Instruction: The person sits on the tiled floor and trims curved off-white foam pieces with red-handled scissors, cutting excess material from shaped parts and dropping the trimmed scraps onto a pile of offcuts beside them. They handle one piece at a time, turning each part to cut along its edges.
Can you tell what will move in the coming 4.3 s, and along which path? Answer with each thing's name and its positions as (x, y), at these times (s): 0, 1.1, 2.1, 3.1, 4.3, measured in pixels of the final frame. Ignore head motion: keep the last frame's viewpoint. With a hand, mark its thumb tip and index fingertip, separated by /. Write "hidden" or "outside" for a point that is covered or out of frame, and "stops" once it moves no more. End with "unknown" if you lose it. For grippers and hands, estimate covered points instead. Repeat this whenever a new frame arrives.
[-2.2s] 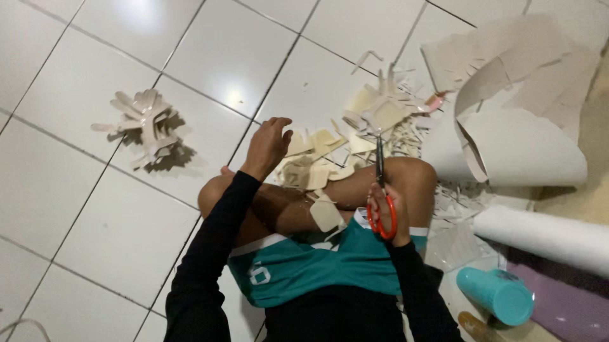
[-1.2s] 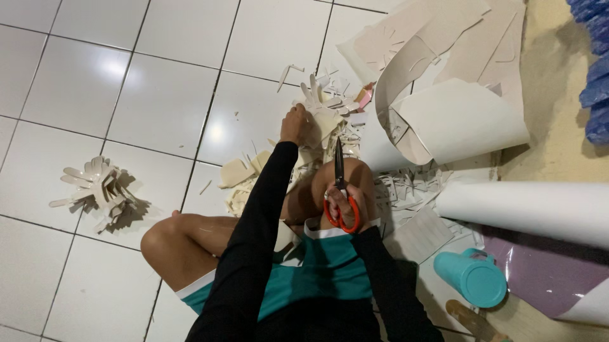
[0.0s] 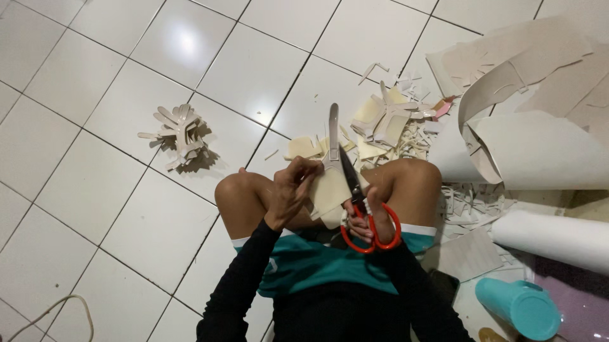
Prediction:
red-handled scissors: (360, 201) (348, 190) (345, 192) (341, 215) (356, 197)
Y-shaped beige strap piece with foam backing: (330, 178) (315, 163) (311, 155) (297, 134) (284, 142)
left hand: (317, 171)/(316, 165) (293, 172)/(292, 158) (318, 167)/(319, 168) (298, 164)/(298, 162) (296, 175)/(296, 166)
right hand: (378, 186)/(351, 214) (333, 202)/(353, 185) (328, 183)/(338, 175) (363, 201)/(331, 230) (341, 210)/(362, 193)

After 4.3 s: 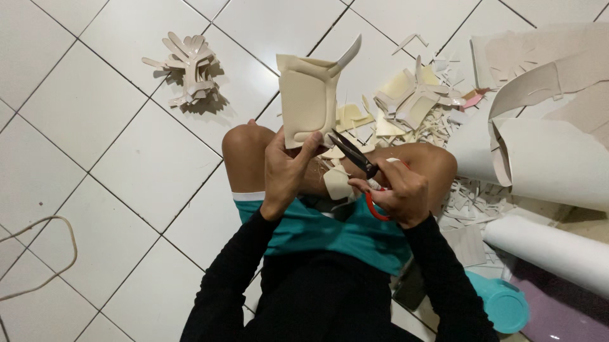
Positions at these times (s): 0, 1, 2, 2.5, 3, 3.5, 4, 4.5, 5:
red-handled scissors: (370, 172) (364, 150) (360, 186) (383, 168) (363, 167) (348, 182) (347, 177) (353, 167) (354, 163)
Y-shaped beige strap piece with foam backing: (308, 98) (334, 125) (320, 150) (333, 141) (290, 108) (283, 116) (288, 121) (308, 123) (305, 128)
left hand: (317, 136)/(318, 127) (339, 145)/(322, 131) (324, 135)/(323, 125) (288, 123)/(298, 132) (313, 120)/(316, 115) (306, 123)/(310, 120) (314, 130)/(317, 125) (326, 132)/(333, 136) (324, 138)/(332, 135)
right hand: (352, 182)/(378, 169) (345, 147)/(360, 133) (378, 183)/(349, 197) (362, 160)/(373, 152) (355, 170)/(344, 167) (354, 182)/(340, 193) (352, 186)/(335, 186) (360, 170)/(342, 180) (357, 166)/(342, 180)

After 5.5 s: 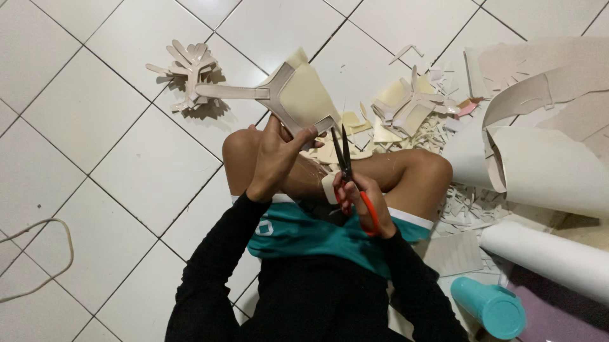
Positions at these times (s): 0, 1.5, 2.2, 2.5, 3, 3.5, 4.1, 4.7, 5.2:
red-handled scissors: (347, 177) (353, 161) (349, 172) (351, 170) (351, 174) (343, 189) (344, 186) (336, 192) (339, 190)
Y-shaped beige strap piece with foam backing: (288, 98) (282, 159) (290, 135) (293, 141) (293, 142) (269, 98) (289, 105) (315, 93) (332, 111)
left hand: (314, 127)/(304, 115) (312, 162)/(315, 154) (325, 131)/(332, 125) (328, 137)/(334, 132) (327, 141)/(336, 138) (298, 118)/(304, 118) (310, 141)/(309, 134) (298, 129)/(294, 90) (309, 141)/(309, 101)
right hand: (350, 184)/(336, 186) (334, 169)/(337, 162) (337, 172)/(331, 175) (340, 176)/(336, 185) (341, 179)/(337, 189) (342, 193)/(333, 199) (343, 189)/(339, 203) (340, 200)/(328, 205) (337, 194)/(330, 200)

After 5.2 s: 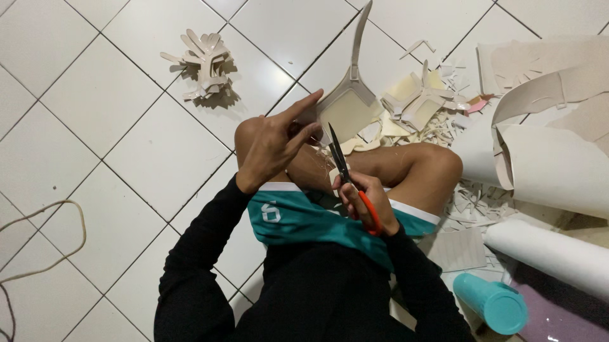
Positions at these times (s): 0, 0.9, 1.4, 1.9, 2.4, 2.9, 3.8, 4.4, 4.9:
red-handled scissors: (346, 180) (377, 157) (383, 156) (346, 178) (342, 180) (345, 164) (343, 170) (350, 159) (348, 166)
Y-shaped beige strap piece with foam backing: (343, 100) (316, 98) (329, 95) (338, 94) (323, 92) (325, 104) (319, 124) (346, 138) (303, 130)
left hand: (319, 129)/(321, 89) (309, 117)/(307, 116) (303, 117)/(305, 101) (316, 126)/(318, 113) (308, 123)/(310, 108) (327, 139)/(324, 118) (308, 115)/(308, 101) (331, 138)/(320, 138) (306, 116)/(301, 111)
right hand: (344, 183)/(336, 190) (349, 166)/(362, 153) (361, 157)/(367, 147) (343, 185)/(340, 191) (344, 191)/(334, 193) (349, 167)/(342, 186) (345, 176)/(340, 192) (352, 161)/(335, 167) (350, 172)/(337, 174)

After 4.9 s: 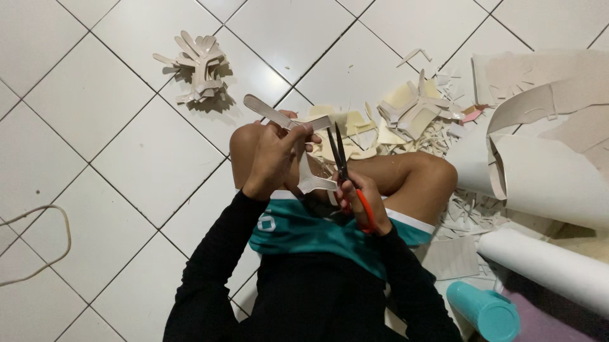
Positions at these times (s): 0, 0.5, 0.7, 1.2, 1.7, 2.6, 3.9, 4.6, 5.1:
red-handled scissors: (344, 175) (356, 176) (348, 183) (349, 186) (356, 203) (420, 159) (308, 125) (287, 142) (381, 160)
Y-shaped beige strap piece with foam backing: (300, 138) (291, 124) (302, 133) (304, 138) (315, 147) (313, 146) (251, 129) (202, 67) (199, 62)
cream foam offcut: hidden (308, 155) (306, 164) (314, 176) (335, 196) (400, 130) (382, 111) stops
left hand: (304, 124)/(298, 119) (306, 130)/(299, 121) (311, 142)/(304, 127) (311, 146)/(309, 125) (312, 146)/(309, 129) (312, 147)/(317, 140) (249, 143)/(248, 135) (207, 74)/(202, 68) (307, 79)/(309, 72)
right hand: (347, 182)/(333, 182) (353, 180)/(346, 192) (352, 194)/(339, 193) (346, 195)/(348, 204) (350, 194)/(339, 205) (398, 151)/(406, 146) (289, 130)/(297, 124) (271, 146)/(284, 132) (372, 156)/(371, 151)

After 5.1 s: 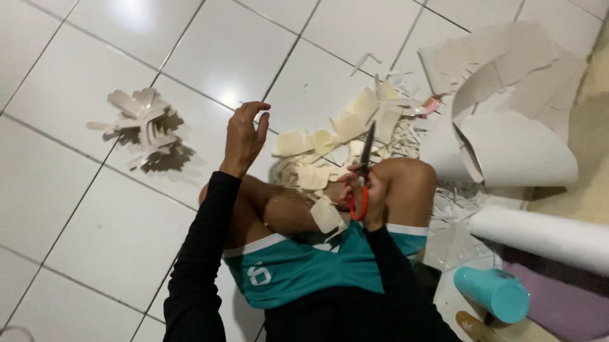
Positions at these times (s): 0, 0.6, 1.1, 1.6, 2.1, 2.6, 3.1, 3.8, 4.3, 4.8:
red-handled scissors: (363, 176) (415, 175) (402, 184) (357, 215) (389, 175) (365, 202) (367, 203) (377, 178) (364, 188) (346, 210)
Y-shaped beige strap piece with foam backing: (382, 106) (380, 105) (374, 139) (341, 179) (351, 198) (336, 161) (340, 177) (333, 166) (329, 157) (320, 136)
left hand: (268, 113)/(267, 106) (375, 110)/(371, 100) (359, 133)/(356, 129) (326, 169)/(320, 166) (337, 183)/(330, 172) (312, 174)/(310, 162) (315, 181)/(316, 170) (338, 197)/(338, 189) (336, 170)/(337, 173) (312, 159)/(307, 153)
right hand: (353, 174)/(350, 168) (411, 172)/(400, 173) (397, 188)/(385, 176) (382, 211)/(340, 218) (365, 186)/(374, 173) (347, 215)/(365, 192) (349, 221)/(368, 198) (354, 195)/(361, 179) (342, 182)/(354, 174) (354, 215)/(334, 217)

